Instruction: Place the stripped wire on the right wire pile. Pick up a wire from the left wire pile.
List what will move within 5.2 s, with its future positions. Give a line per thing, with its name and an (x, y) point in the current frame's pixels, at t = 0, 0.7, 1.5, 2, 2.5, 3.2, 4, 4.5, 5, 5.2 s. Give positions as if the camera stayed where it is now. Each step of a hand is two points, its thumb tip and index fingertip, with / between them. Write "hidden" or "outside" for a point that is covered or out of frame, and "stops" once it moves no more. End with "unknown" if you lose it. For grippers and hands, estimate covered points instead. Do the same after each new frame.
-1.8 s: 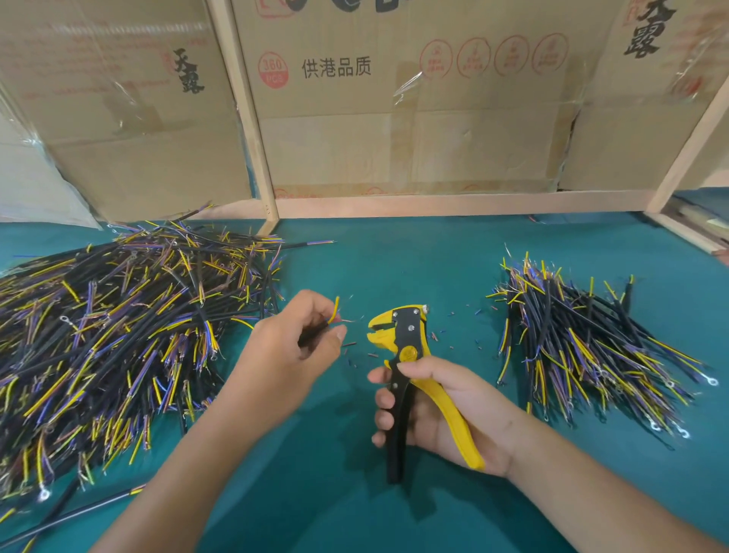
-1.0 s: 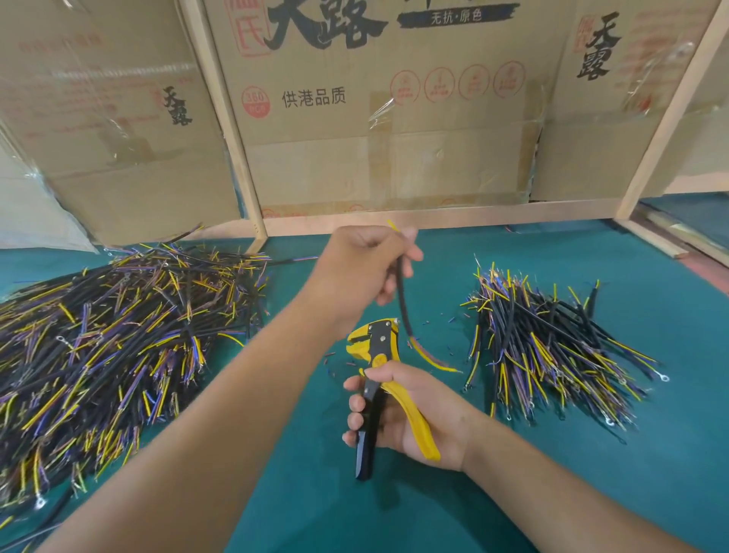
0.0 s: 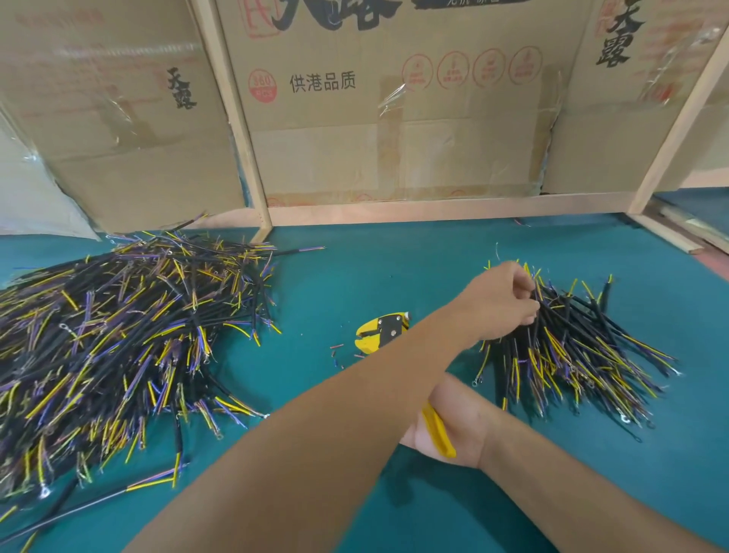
black wire with colored cores: hidden hidden hidden hidden hidden (260, 352) (303, 323) (314, 325) (312, 314) (300, 300)

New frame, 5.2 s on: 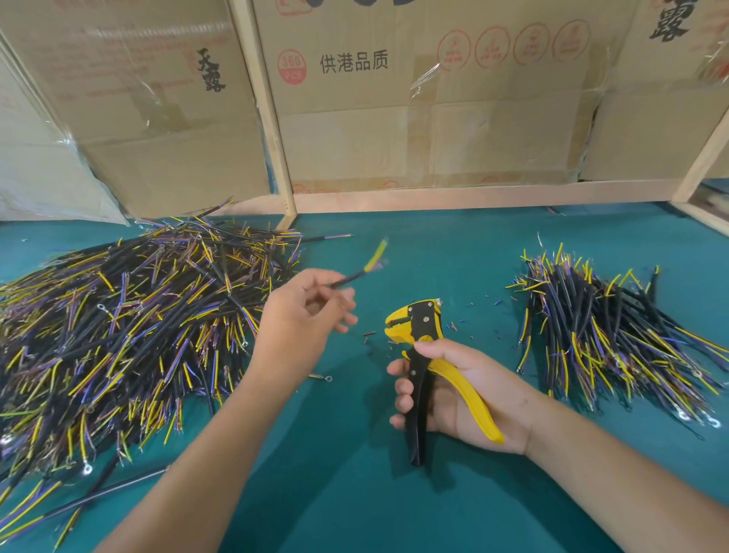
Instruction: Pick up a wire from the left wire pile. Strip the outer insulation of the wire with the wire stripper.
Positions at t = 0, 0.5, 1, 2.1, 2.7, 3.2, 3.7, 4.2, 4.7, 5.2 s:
yellow and black wire stripper: (423, 358) (423, 358) (422, 358) (423, 358) (423, 359) (422, 359) (438, 341) (443, 352) (442, 359) (444, 362)
black wire with colored cores: (337, 284) (361, 311) (362, 312) (358, 304) (355, 306) (344, 316) (345, 330) (353, 322) stops
left hand: (341, 292)/(345, 285) (367, 311)/(361, 323) (370, 311)/(374, 277) (366, 298)/(381, 290) (367, 302)/(376, 305) (376, 298)/(368, 309) (368, 323)/(360, 322) (371, 323)/(369, 323) stops
right hand: (408, 350)/(388, 377) (406, 348)/(387, 378) (407, 349)/(387, 378) (406, 348)/(389, 378) (407, 350)/(389, 378) (405, 350)/(386, 378) (420, 354)/(391, 355) (423, 381)/(396, 375) (421, 395)/(410, 395) (404, 384)/(425, 402)

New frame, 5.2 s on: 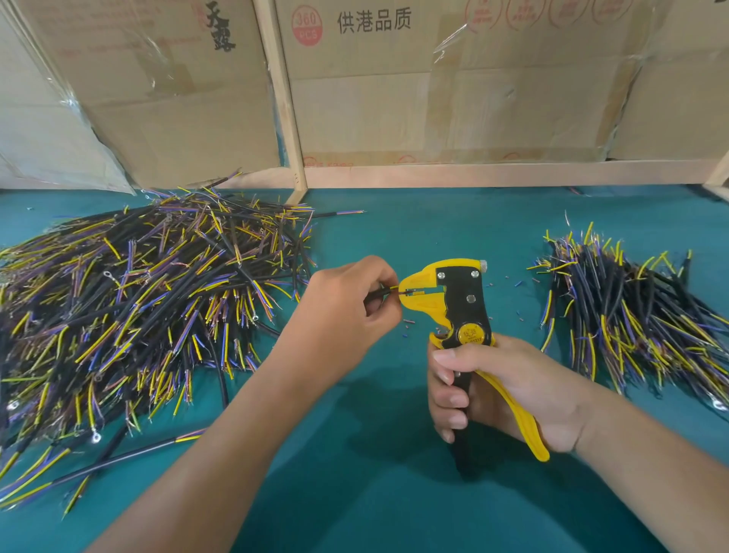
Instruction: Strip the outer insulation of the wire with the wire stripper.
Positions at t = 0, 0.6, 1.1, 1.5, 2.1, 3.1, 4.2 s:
yellow and black wire stripper: (469, 340) (467, 338) (468, 338) (467, 337) (472, 338) (472, 355) (467, 346)
black wire with colored cores: (374, 296) (371, 294) (373, 297) (370, 295) (394, 286) (344, 334) (394, 279)
left hand: (389, 296)/(389, 294) (387, 297)/(387, 296) (388, 299)/(389, 297) (387, 299)/(389, 294) (385, 281)/(421, 279) (384, 294)/(394, 305) (389, 277)/(398, 253)
right hand: (427, 361)/(447, 381) (431, 357)/(445, 377) (429, 357)/(443, 378) (435, 353)/(441, 376) (429, 360)/(445, 379) (430, 381)/(454, 401) (425, 368)/(438, 389)

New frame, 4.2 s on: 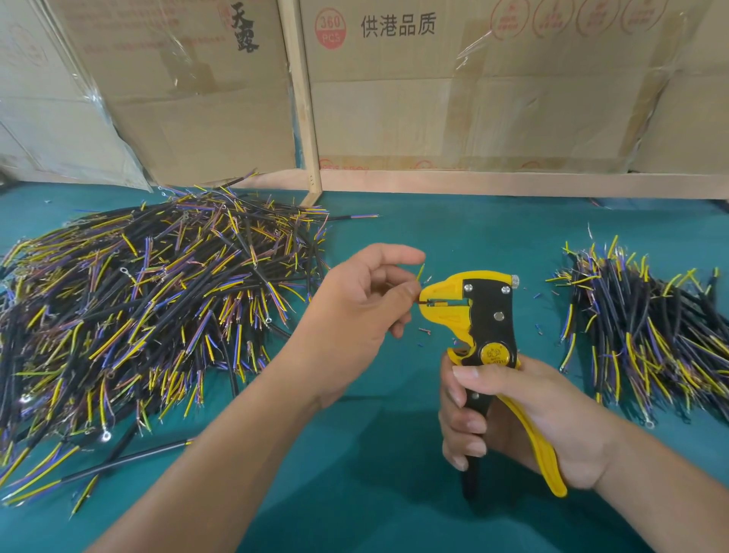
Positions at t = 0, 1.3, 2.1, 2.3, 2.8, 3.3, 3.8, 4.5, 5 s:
yellow and black wire stripper: (492, 360) (490, 351) (499, 349) (500, 348) (499, 351) (499, 351) (497, 353) (501, 349) (511, 337)
black wire with colored cores: (415, 287) (415, 273) (421, 276) (412, 295) (418, 281) (417, 289) (420, 278) stops
left hand: (410, 285)/(419, 261) (423, 280)/(411, 255) (429, 282)/(417, 264) (424, 275)/(427, 263) (419, 289)/(417, 306) (414, 289)/(419, 307) (420, 282)/(418, 299) (426, 280)/(431, 297) (430, 280)/(425, 296)
right hand: (448, 382)/(459, 403) (456, 369)/(446, 382) (452, 361)/(456, 390) (454, 350)/(456, 389) (456, 358)/(455, 394) (453, 358)/(457, 394) (458, 367)/(454, 395) (455, 360)/(459, 394) (463, 335)/(488, 379)

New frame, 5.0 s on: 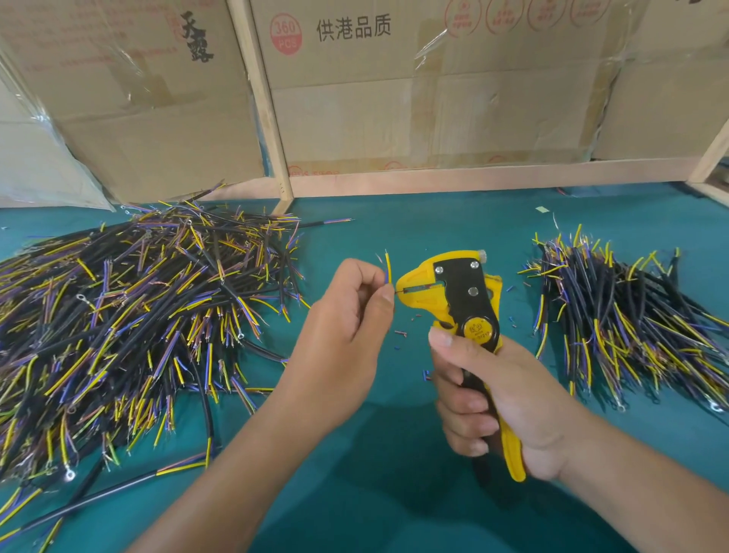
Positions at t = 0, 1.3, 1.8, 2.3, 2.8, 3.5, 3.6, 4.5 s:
yellow and black wire stripper: (476, 337) (459, 342) (466, 332) (462, 343) (457, 349) (468, 351) stops
black wire with colored cores: (388, 283) (353, 288) (349, 303) (342, 304) (365, 296) (385, 295) (385, 295) (377, 295)
left hand: (392, 286)/(390, 302) (356, 286)/(355, 292) (372, 299)/(372, 297) (367, 298)/(371, 293) (384, 299)/(389, 294) (377, 290)/(397, 270) (378, 291)/(403, 276) (378, 279)/(378, 295)
right hand: (427, 340)/(458, 381) (420, 360)/(408, 364) (430, 344)/(415, 352) (428, 359)/(411, 365) (425, 371)/(409, 374) (422, 349)/(427, 390) (422, 349)/(427, 390) (421, 357)/(424, 395)

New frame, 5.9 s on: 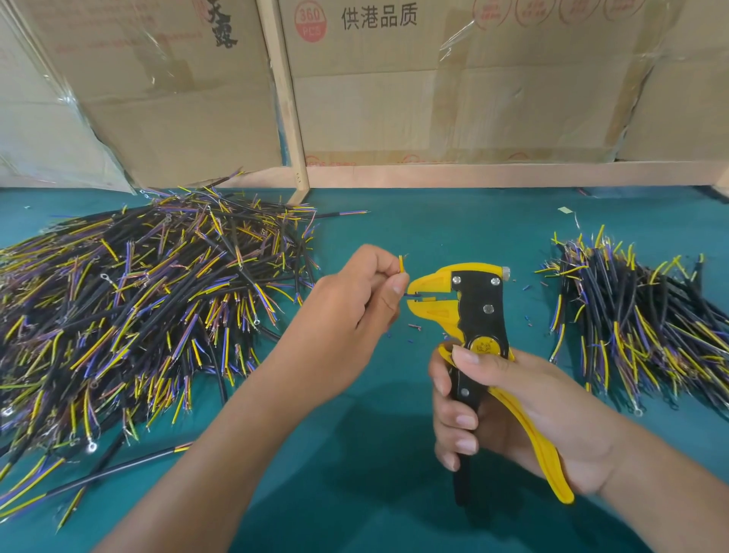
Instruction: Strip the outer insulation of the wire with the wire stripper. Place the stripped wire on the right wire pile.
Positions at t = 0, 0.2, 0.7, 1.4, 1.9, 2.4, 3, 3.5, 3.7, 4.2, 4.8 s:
yellow and black wire stripper: (484, 353) (482, 354) (483, 354) (476, 339) (473, 345) (476, 345) (485, 333) (470, 342) (469, 342) (467, 344) (465, 347)
black wire with colored cores: (402, 277) (403, 278) (405, 280) (378, 303) (377, 305) (377, 306) (347, 289) (354, 294) (352, 291) (367, 284) (366, 288)
left hand: (404, 276)/(396, 293) (404, 278)/(397, 295) (404, 276)/(398, 296) (377, 267)/(381, 276) (381, 275)/(376, 277) (380, 273)/(379, 276) (342, 260)/(342, 260) (354, 267)/(354, 266) (349, 265)/(349, 264) (355, 281)/(360, 278) (357, 280)/(359, 281)
right hand: (446, 363)/(443, 394) (444, 361)/(439, 393) (435, 359)/(439, 396) (438, 339)/(458, 386) (437, 334)/(449, 386) (439, 334)/(451, 387) (448, 321)/(440, 359) (435, 335)/(427, 364) (433, 336)/(425, 364) (428, 342)/(423, 369) (429, 345)/(423, 372)

